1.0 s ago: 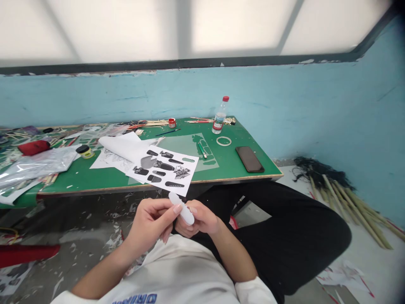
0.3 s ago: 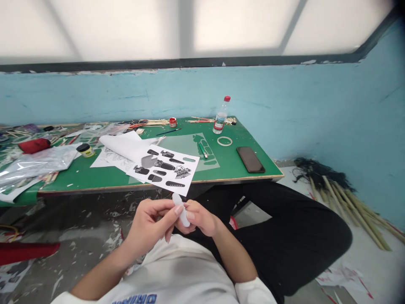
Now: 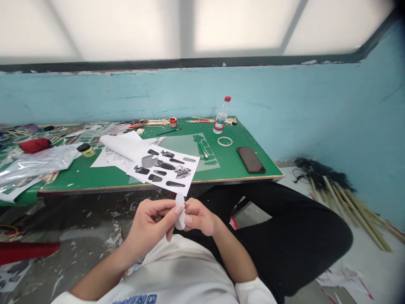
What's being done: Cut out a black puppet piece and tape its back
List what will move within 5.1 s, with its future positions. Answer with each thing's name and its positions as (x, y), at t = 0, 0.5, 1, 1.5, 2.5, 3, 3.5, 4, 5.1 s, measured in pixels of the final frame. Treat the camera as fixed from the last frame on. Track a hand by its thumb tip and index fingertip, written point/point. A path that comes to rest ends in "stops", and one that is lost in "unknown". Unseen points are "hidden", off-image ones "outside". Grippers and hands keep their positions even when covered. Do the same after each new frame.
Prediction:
black-and-white paper puppet piece: (180, 211) (182, 211) (183, 211) (185, 211) (181, 200) (182, 199) (181, 200) stops
left hand: (182, 206)/(189, 216) (176, 205)/(184, 207) (185, 220)/(178, 215) (182, 218)/(181, 217) (178, 207)/(177, 208) (181, 203)/(177, 209) (180, 204)/(176, 210) stops
right hand: (184, 220)/(189, 229) (185, 220)/(186, 228) (184, 221)/(191, 225) (186, 218)/(189, 225) (184, 206)/(185, 217) (185, 207)/(184, 219) (186, 208)/(185, 221) (186, 210)/(184, 224) (186, 210)/(185, 225)

